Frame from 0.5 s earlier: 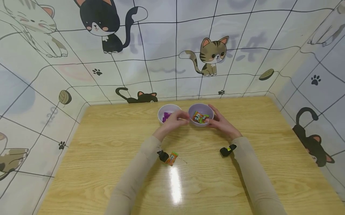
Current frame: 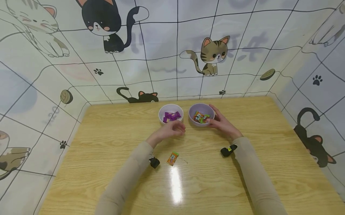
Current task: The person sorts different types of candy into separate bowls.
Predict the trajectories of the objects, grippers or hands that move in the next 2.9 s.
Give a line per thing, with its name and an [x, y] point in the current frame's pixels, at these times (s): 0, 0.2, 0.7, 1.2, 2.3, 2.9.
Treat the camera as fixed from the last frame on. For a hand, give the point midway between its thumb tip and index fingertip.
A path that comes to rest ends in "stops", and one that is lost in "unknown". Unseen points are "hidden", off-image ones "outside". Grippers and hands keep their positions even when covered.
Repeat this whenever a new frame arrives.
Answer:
orange and green candy packet: [173, 159] [173, 159] [173, 159] [174, 157] [179, 141] [194, 122]
left hand: [186, 132] [183, 138] [179, 152] [178, 155] [183, 141] [198, 120]

